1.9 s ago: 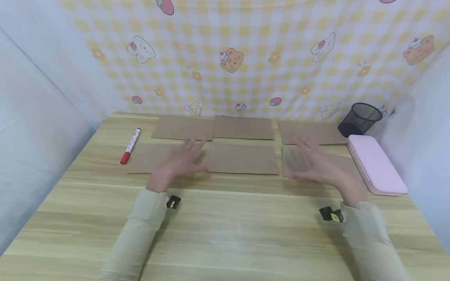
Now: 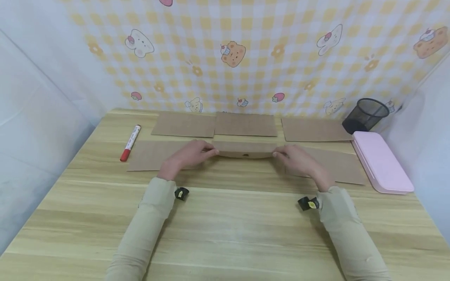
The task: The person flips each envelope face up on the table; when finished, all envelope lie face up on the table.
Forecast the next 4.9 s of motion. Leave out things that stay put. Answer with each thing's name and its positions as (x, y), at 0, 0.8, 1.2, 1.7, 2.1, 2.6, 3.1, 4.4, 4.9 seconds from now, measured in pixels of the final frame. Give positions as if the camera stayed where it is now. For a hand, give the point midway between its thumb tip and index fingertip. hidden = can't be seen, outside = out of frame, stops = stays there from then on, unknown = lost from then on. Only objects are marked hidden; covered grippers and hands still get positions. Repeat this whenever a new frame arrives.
left hand: (215, 153) (211, 139) (211, 142) (213, 139) (212, 139) (211, 140) (214, 149) (214, 161) (212, 153)
right hand: (271, 155) (278, 139) (279, 139) (280, 133) (280, 134) (271, 140) (269, 149) (264, 161) (264, 162)

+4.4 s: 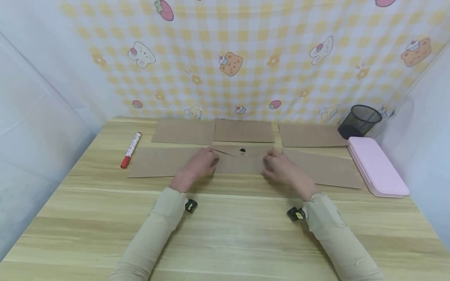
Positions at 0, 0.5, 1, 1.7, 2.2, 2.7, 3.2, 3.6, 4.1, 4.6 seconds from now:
left hand: (213, 166) (211, 158) (146, 159) (145, 168) (143, 171) (138, 170) (137, 161) (134, 155) (131, 154) (129, 151)
right hand: (262, 166) (262, 167) (237, 168) (182, 172) (188, 173) (189, 169) (191, 164) (195, 157) (194, 155) (188, 154)

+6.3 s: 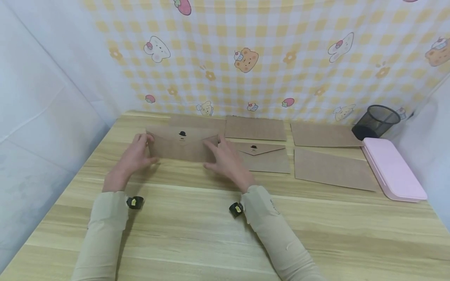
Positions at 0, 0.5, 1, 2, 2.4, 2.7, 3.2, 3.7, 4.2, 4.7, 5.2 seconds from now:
brown paper envelope: (181, 144) (182, 147) (183, 151) stops
left hand: (150, 151) (149, 148) (150, 153) (159, 156) (161, 157) (160, 154) (156, 143) (169, 129) (167, 132) (168, 132) (167, 127)
right hand: (200, 153) (204, 157) (206, 159) (207, 163) (207, 163) (207, 161) (225, 144) (214, 134) (215, 137) (219, 128) (219, 121)

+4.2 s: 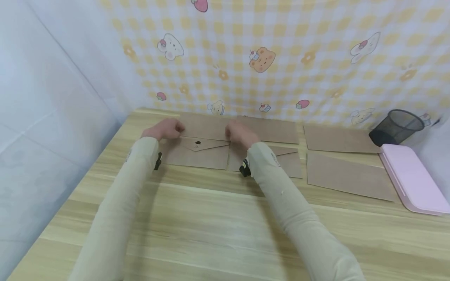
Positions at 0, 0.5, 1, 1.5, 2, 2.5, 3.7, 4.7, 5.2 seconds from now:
brown paper envelope: (204, 126) (205, 124) (205, 122) (203, 117) (203, 110) (207, 124) (206, 119) (205, 123) (202, 124)
left hand: (177, 130) (179, 131) (177, 126) (172, 115) (165, 100) (166, 115) (172, 124) (175, 128) (171, 132)
right hand: (227, 138) (230, 128) (230, 122) (232, 108) (237, 100) (237, 108) (228, 126) (227, 130) (222, 134)

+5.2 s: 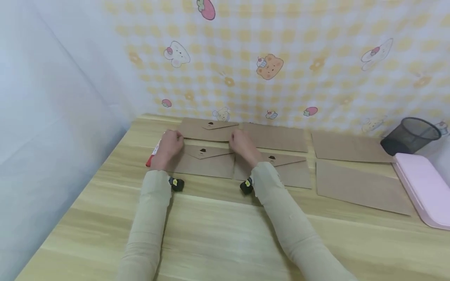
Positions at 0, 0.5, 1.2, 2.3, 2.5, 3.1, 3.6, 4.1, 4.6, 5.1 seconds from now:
brown paper envelope: (274, 137) (274, 137) (274, 137) (274, 137) (276, 135) (279, 132) (280, 133) (281, 132) (282, 130) (285, 126)
left hand: (177, 138) (175, 136) (237, 130) (255, 141) (253, 140) (251, 137) (251, 133) (249, 129) (249, 125) (248, 115)
right hand: (228, 141) (238, 139) (310, 143) (301, 146) (301, 146) (302, 141) (306, 137) (308, 132) (309, 128) (316, 120)

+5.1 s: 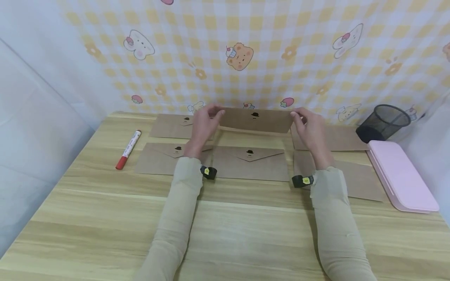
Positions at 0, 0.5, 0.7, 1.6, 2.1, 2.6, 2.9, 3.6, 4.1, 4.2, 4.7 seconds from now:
brown paper envelope: (255, 121) (256, 125) (255, 126) (258, 122) (256, 125) (256, 126) (256, 125) (256, 128) (251, 132) (250, 132) (250, 129)
left hand: (221, 110) (218, 106) (217, 108) (225, 115) (222, 121) (223, 120) (222, 120) (231, 130) (227, 136) (226, 136) (221, 134)
right hand: (290, 112) (296, 107) (293, 110) (283, 117) (274, 124) (277, 130) (277, 130) (277, 134) (272, 138) stops

